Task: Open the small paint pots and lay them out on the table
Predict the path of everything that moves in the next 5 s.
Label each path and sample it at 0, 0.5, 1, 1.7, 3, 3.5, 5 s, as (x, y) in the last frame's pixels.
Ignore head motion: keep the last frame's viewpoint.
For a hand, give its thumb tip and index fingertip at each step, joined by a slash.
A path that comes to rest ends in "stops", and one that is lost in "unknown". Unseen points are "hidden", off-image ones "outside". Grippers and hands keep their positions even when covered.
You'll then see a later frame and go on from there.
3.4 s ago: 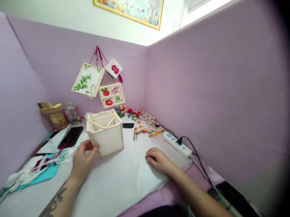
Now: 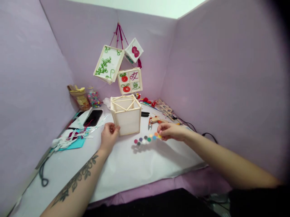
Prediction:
paint pot strip (magenta, purple, black, peach, orange, pink): (146, 137) (149, 143) (148, 141) (149, 136) (154, 142) (148, 148) (147, 143)
paint pot strip (grey, white, green, blue, yellow, red): (151, 139) (153, 146) (152, 147) (152, 149) (160, 131) (156, 134) (156, 134)
left hand: (119, 127)/(114, 126) (135, 145)/(139, 143) (137, 145)/(140, 143) (138, 141)/(140, 136) (145, 146)/(144, 146) (145, 150)/(144, 146) (151, 146)/(149, 144)
right hand: (159, 134)/(160, 132) (167, 147)/(163, 144) (164, 147)/(161, 146) (164, 146)/(161, 142) (170, 132)/(168, 132) (152, 149)/(149, 148) (152, 145)/(148, 144)

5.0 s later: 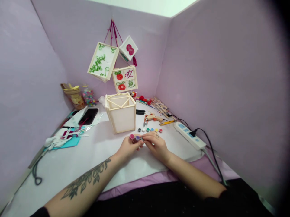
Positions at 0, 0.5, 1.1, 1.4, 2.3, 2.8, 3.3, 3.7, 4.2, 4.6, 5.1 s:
paint pot strip (magenta, purple, black, peach, orange, pink): (140, 139) (137, 138) (138, 139) (138, 138) (139, 138) (138, 138) (137, 140) (138, 143) (138, 136) (137, 136) (138, 145)
left hand: (145, 141)/(143, 140) (140, 140)/(138, 144) (141, 140)/(138, 146) (140, 140)/(138, 146) (141, 139)/(139, 146) (142, 139)/(137, 145) (143, 141)/(139, 147) (144, 143)/(140, 148) (139, 137)/(136, 146) (135, 133)/(136, 142) (139, 135)/(138, 145)
right hand: (145, 141)/(142, 140) (141, 138)/(137, 137) (143, 138)/(139, 138) (144, 138)/(138, 138) (144, 137)/(138, 137) (142, 138)/(138, 136) (142, 139)/(137, 139) (143, 140)/(138, 140) (142, 139)/(137, 136) (140, 139)/(137, 138) (136, 139)/(143, 144)

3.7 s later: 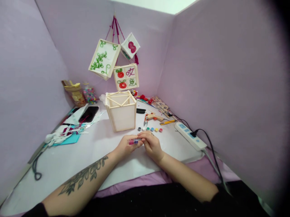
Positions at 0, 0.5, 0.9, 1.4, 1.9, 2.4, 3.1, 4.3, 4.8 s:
paint pot strip (magenta, purple, black, peach, orange, pink): (137, 142) (138, 135) (137, 135) (137, 144) (138, 143) (138, 143) (138, 135) (135, 138) (135, 138)
left hand: (144, 142)/(140, 147) (138, 136)/(135, 144) (135, 132)/(136, 140) (138, 134)/(138, 144) (139, 136)/(137, 145) (138, 135)/(138, 143) (136, 132)/(137, 138) (142, 138)/(139, 141) (141, 137)/(137, 142)
right hand: (143, 139)/(138, 139) (141, 137)/(136, 135) (140, 138)/(137, 137) (136, 138)/(142, 143) (139, 140)/(142, 144) (140, 137)/(140, 143) (137, 138)/(137, 134) (141, 136)/(136, 137) (140, 136)/(136, 136)

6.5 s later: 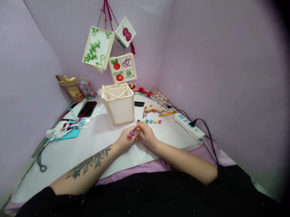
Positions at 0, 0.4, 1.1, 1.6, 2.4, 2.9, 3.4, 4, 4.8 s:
paint pot strip (magenta, purple, black, peach, orange, pink): (135, 131) (135, 132) (135, 132) (135, 133) (136, 133) (137, 131) (139, 131) (140, 131) (145, 129)
left hand: (141, 132)/(137, 135) (140, 132)/(138, 135) (140, 132)/(138, 134) (140, 133)/(139, 134) (140, 134)/(139, 134) (140, 135)/(139, 136) (141, 133)/(139, 133) (141, 133)/(140, 134) (138, 136)/(135, 123)
right hand: (138, 128)/(136, 131) (138, 128)/(136, 131) (138, 128)/(136, 131) (138, 129)/(136, 131) (139, 128)/(137, 130) (139, 123)/(138, 127) (170, 119)/(160, 128) (151, 127)/(148, 130) (150, 129)/(148, 128)

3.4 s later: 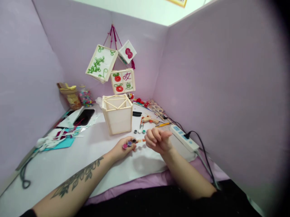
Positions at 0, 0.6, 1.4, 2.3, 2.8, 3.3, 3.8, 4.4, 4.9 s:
paint pot strip (magenta, purple, black, peach, orange, pink): (136, 142) (138, 142) (142, 139) stops
left hand: (138, 144)/(136, 144) (139, 144)/(137, 145) (135, 147)/(133, 133) (134, 142)/(137, 139) stops
right hand: (167, 132)/(158, 140) (149, 138)/(146, 141) (147, 140)/(146, 139) (147, 141)/(139, 140) (147, 141)/(139, 141) (146, 141)/(139, 137) (146, 143)/(140, 137) stops

